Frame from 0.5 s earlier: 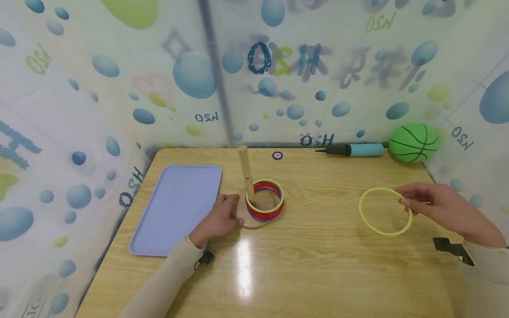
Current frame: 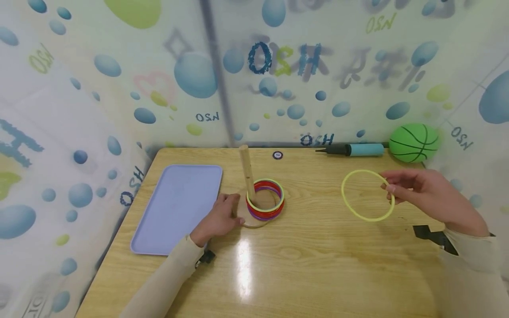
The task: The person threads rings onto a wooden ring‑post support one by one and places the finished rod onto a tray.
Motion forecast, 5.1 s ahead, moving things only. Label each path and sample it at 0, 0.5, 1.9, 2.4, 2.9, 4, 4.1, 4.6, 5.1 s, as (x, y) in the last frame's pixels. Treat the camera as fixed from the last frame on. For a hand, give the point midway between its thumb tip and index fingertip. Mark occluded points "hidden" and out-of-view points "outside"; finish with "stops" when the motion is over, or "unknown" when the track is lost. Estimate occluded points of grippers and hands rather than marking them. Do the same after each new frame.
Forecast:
yellow plastic ring: (368, 195) (338, 174) (251, 166) (259, 181) (265, 190) (264, 194) stops
left hand: (237, 207) (237, 207) (236, 208) (237, 207) (236, 208) (236, 207) (236, 207) (232, 205) (200, 205)
right hand: (379, 182) (354, 162) (265, 156) (270, 170) (273, 179) (275, 183) (275, 182) (268, 173) (248, 174)

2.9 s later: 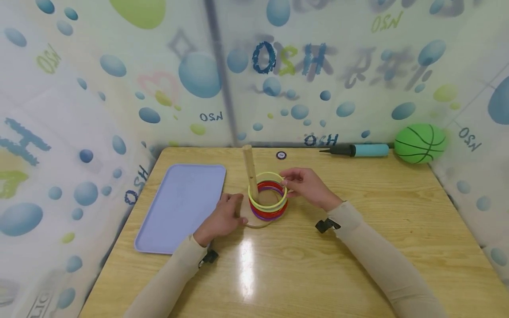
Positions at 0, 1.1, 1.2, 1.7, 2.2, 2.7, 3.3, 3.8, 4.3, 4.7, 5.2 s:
yellow plastic ring: (268, 190) (267, 194) (267, 195) (267, 195) (267, 195) (267, 195) (267, 195) (267, 195) (265, 194) (259, 188) (243, 181)
wooden ring post with stacked colored rings: (256, 197) (256, 197) (256, 197) (256, 197) (256, 197) (256, 197) (255, 197) (255, 198) (254, 196) (249, 189) (233, 184)
left hand: (239, 208) (240, 207) (240, 207) (235, 204) (203, 204) (159, 199) (151, 207) stops
right hand: (277, 179) (278, 183) (278, 182) (271, 173) (252, 174) (248, 175) (246, 178) (246, 180) (243, 176) (234, 169) (216, 161)

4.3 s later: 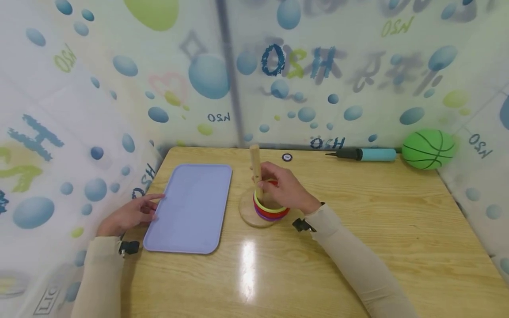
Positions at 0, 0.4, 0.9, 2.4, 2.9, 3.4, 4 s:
yellow plastic ring: (271, 195) (265, 189) (250, 182) (195, 187) (193, 191) stops
wooden ring post with stacked colored rings: (260, 197) (255, 190) (240, 184) (182, 189) (181, 193) stops
right hand: (250, 177) (241, 170) (223, 161) (162, 165) (159, 170) (159, 172) (168, 167)

